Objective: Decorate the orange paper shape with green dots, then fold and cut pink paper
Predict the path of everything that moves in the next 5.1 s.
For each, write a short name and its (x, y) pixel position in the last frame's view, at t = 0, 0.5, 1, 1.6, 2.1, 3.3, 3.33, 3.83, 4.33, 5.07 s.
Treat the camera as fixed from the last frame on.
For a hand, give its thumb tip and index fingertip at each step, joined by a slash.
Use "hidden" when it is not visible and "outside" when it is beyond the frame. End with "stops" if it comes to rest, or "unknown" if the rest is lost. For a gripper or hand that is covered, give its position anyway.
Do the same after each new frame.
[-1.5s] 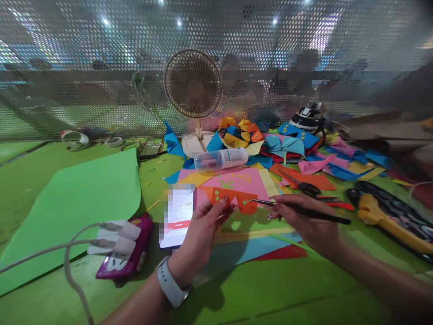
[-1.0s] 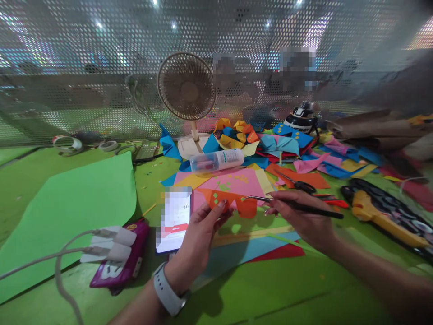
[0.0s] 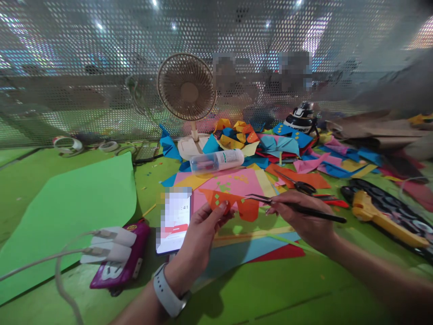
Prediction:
orange paper shape: (231, 203) (236, 208) (233, 212) (231, 211) (231, 214) (237, 220) (237, 220) (240, 223) (227, 209) (217, 202)
metal tweezers: (296, 208) (283, 202) (278, 207) (277, 209) (277, 213) (270, 210) (270, 210) (272, 212) (291, 190) (267, 221)
yellow hot glue gun: (379, 215) (379, 215) (379, 215) (379, 215) (379, 215) (379, 215) (379, 215) (379, 215) (379, 215) (371, 212)
left hand: (227, 205)/(230, 205) (232, 209)/(233, 207) (241, 216)/(238, 206) (242, 217)/(237, 204) (241, 215)/(238, 208) (240, 214)/(238, 208) (241, 214)/(238, 208) (247, 219)/(243, 212) (226, 203)/(225, 204) (215, 197)/(213, 197)
right hand: (276, 206)/(273, 201) (262, 211)/(259, 196) (258, 215)/(255, 201) (257, 218)/(254, 202) (256, 222)/(254, 206) (254, 222)/(249, 202) (253, 222)/(249, 203) (254, 222)/(249, 205) (295, 180)/(269, 173) (336, 201)/(323, 192)

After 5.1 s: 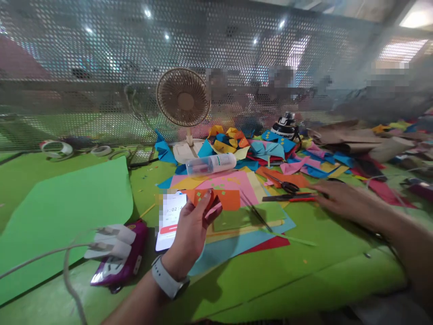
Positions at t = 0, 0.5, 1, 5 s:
right hand: (315, 197)/(305, 190) (340, 212)/(346, 210) unknown

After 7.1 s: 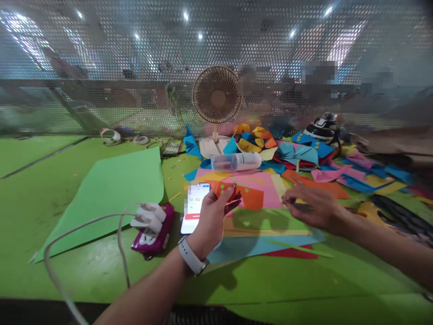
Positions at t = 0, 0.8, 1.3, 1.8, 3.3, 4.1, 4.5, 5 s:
orange paper shape: (237, 195) (239, 195) (222, 181) (225, 184) (232, 190) (247, 197) stops
metal tweezers: (283, 207) (299, 206) (289, 206) (279, 212) (285, 208) (317, 195) stops
left hand: (236, 188)/(235, 189) (235, 187)/(234, 189) (216, 176)/(214, 179) (219, 178)/(217, 179) (229, 183)/(227, 184) (246, 192)/(245, 190) stops

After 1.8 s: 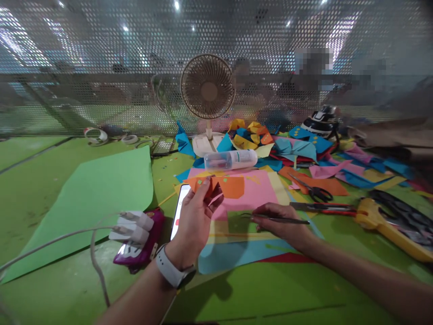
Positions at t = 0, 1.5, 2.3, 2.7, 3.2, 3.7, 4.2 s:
orange paper shape: (218, 187) (225, 193) (242, 201) stops
metal tweezers: (277, 219) (283, 215) (322, 203) (321, 202) (320, 201) (319, 201) (324, 204)
left hand: (210, 181)/(209, 181) (221, 186)/(220, 187) (241, 196)/(240, 193) (242, 197)/(240, 192) (243, 197)/(240, 191) (242, 198)/(241, 193) (242, 197)/(241, 196)
right hand: (254, 221)/(253, 218) (257, 214)/(258, 220) (281, 203)/(279, 209) (282, 199)/(280, 206) (282, 197)/(280, 204) (281, 197)/(280, 205) (290, 198)/(289, 205)

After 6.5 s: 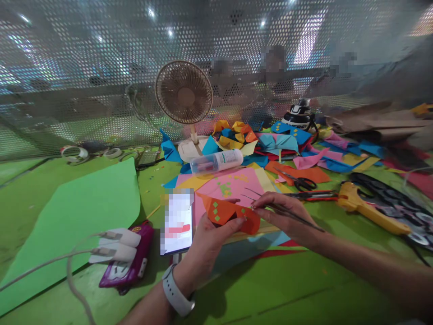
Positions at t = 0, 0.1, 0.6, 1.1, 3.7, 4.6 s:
orange paper shape: (232, 213) (232, 213) (232, 213) (234, 212) (221, 208) (220, 201)
metal tweezers: (284, 211) (284, 212) (284, 212) (283, 209) (266, 228) (266, 228)
yellow hot glue gun: (365, 208) (365, 208) (365, 208) (365, 208) (316, 199) (292, 206)
left hand: (242, 218)/(238, 205) (243, 219)/(238, 205) (243, 218)/(241, 208) (235, 209)/(240, 209) (220, 200)/(227, 207) (218, 197)/(225, 202)
right hand: (256, 212)/(253, 209) (256, 212)/(253, 209) (257, 213)/(254, 210) (259, 206)/(257, 204) (300, 211)/(293, 222) (273, 223)/(265, 216)

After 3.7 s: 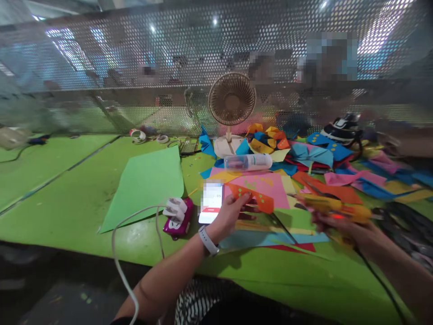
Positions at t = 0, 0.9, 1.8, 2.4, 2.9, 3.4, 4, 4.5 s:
orange paper shape: (250, 199) (250, 193) (251, 194) (251, 194) (251, 194) (249, 192) (240, 183) (237, 182)
yellow hot glue gun: (335, 210) (312, 210) (310, 210) (311, 209) (310, 209) (314, 216) (403, 227) (410, 233)
left hand: (251, 193)/(254, 199) (250, 190)/(254, 195) (251, 190)/(255, 196) (251, 191)/(255, 197) (251, 192)/(255, 197) (250, 189)/(253, 192) (240, 180)/(241, 183) (238, 178)/(239, 182)
right hand: (317, 217)/(309, 224) (292, 220)/(285, 213) (289, 219)/(279, 210) (289, 219)/(278, 209) (288, 220)/(279, 211) (305, 226)/(301, 211) (398, 236)/(407, 231) (315, 218)/(320, 221)

